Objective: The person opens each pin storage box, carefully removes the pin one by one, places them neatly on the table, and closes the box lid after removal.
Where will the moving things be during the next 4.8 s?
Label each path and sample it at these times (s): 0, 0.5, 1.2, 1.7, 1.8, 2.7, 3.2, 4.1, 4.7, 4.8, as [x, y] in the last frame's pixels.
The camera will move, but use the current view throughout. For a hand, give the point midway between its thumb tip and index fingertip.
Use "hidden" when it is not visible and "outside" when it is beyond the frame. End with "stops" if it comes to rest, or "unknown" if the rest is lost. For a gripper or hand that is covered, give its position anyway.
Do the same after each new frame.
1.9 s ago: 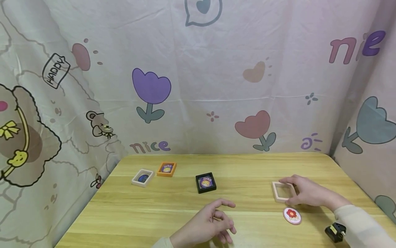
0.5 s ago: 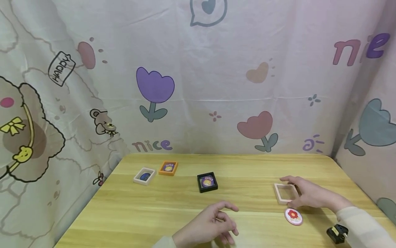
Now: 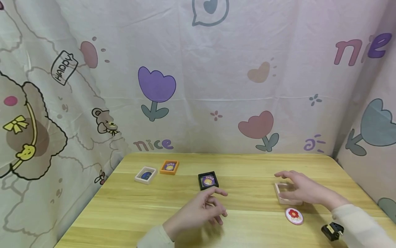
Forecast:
black square pin box: [209, 180] [209, 180] [209, 180] [209, 180] [209, 180] [207, 180] [207, 182] [212, 184] [218, 184] [219, 184]
round purple cartoon pin: [209, 181] [209, 181] [209, 181] [209, 181] [209, 181] [207, 180] [207, 182] [212, 184] [218, 185] [219, 185]
left hand: [223, 204] [204, 187] [193, 181] [194, 179] [194, 180] [194, 182] [194, 183] [202, 185] [211, 186] [212, 185]
right hand: [275, 188] [253, 185] [228, 186] [212, 183] [210, 183] [203, 183] [203, 183] [208, 185] [215, 185] [216, 185]

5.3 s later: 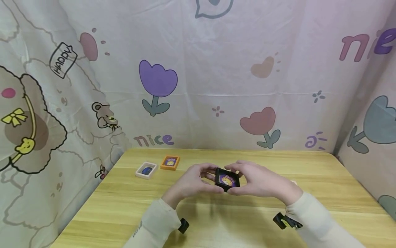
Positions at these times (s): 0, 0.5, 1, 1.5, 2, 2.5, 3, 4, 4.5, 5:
black square pin box: [227, 180] [232, 181] [237, 185] [242, 189] [244, 191] [242, 195] [241, 201] [241, 198] [239, 189] [235, 187]
round purple cartoon pin: [227, 180] [232, 182] [237, 186] [242, 190] [244, 192] [243, 196] [244, 199] [242, 196] [239, 189] [235, 187]
left hand: [218, 181] [224, 183] [228, 187] [234, 191] [236, 195] [234, 198] [233, 201] [234, 197] [230, 191] [225, 188]
right hand: [223, 181] [227, 185] [231, 190] [236, 194] [239, 196] [240, 205] [242, 211] [240, 206] [233, 193] [234, 189]

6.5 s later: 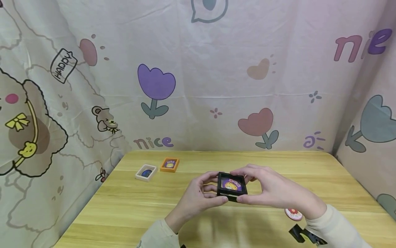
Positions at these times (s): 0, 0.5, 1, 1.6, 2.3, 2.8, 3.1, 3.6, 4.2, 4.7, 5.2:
right hand: [230, 189] [231, 188] [232, 188] [232, 186] [234, 184] [235, 183] [236, 181] [238, 178] [239, 173] stops

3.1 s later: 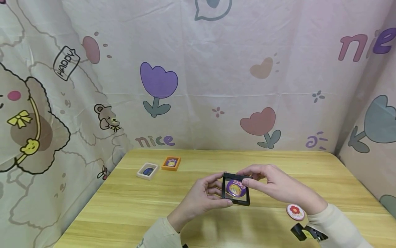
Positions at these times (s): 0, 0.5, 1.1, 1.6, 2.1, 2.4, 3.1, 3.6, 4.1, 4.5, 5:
black square pin box: [236, 189] [237, 187] [237, 185] [237, 185] [237, 184] [236, 183] [235, 182] [234, 180] stops
right hand: [238, 180] [240, 177] [241, 173] [241, 171] [242, 172] [245, 172] [247, 178] [233, 188] [226, 190] stops

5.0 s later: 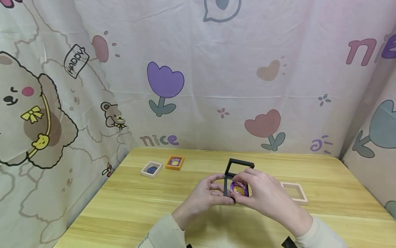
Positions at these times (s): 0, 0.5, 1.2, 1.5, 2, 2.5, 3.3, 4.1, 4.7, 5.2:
black square pin box: [237, 179] [232, 176] [228, 172] [228, 173] [229, 174] [230, 174] [230, 175] [236, 180] [238, 182] [238, 183]
round purple cartoon pin: [239, 189] [253, 185] [259, 198] [262, 203] [262, 207] stops
left hand: [228, 189] [221, 183] [217, 179] [218, 180] [219, 181] [219, 182] [220, 182] [224, 186] [227, 189] [227, 190]
right hand: [231, 191] [244, 186] [250, 203] [253, 208] [255, 213] [254, 213] [251, 213] [245, 177] [245, 167] [246, 171]

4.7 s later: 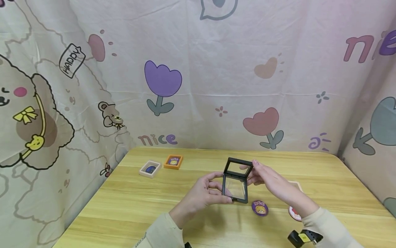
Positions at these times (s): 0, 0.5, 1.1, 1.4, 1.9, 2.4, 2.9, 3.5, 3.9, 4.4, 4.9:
right hand: [244, 166] [245, 170] [244, 171] [244, 172] [244, 175] [243, 180] [240, 186] stops

